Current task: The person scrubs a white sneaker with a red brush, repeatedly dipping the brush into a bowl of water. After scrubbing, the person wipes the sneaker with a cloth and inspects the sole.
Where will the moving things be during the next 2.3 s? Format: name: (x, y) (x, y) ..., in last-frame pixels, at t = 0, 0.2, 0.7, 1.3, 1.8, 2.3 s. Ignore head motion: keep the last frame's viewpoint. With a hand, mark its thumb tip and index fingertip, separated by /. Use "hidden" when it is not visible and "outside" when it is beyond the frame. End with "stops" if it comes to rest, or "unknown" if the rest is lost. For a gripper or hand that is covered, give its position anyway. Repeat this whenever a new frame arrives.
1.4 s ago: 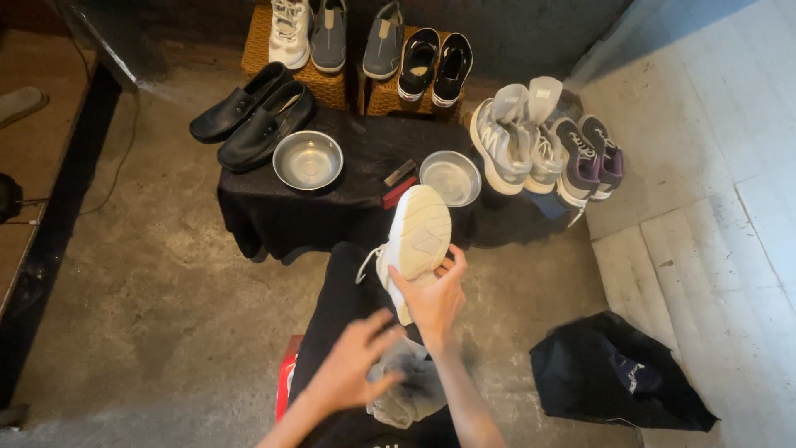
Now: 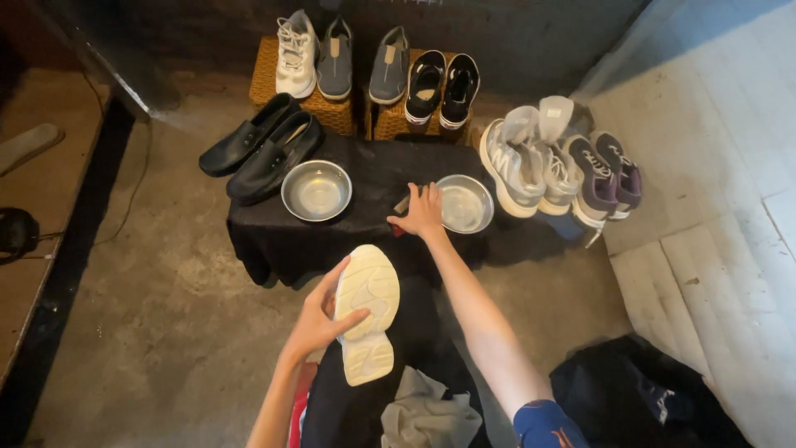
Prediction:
dark scrub brush: (403, 204) (403, 204) (414, 215) (409, 233) (468, 202) (460, 197)
right hand: (386, 219)/(410, 183) (389, 214)/(412, 179) (395, 224)/(421, 190) (396, 252)/(407, 215) (451, 210)/(478, 190) (444, 201)/(473, 183)

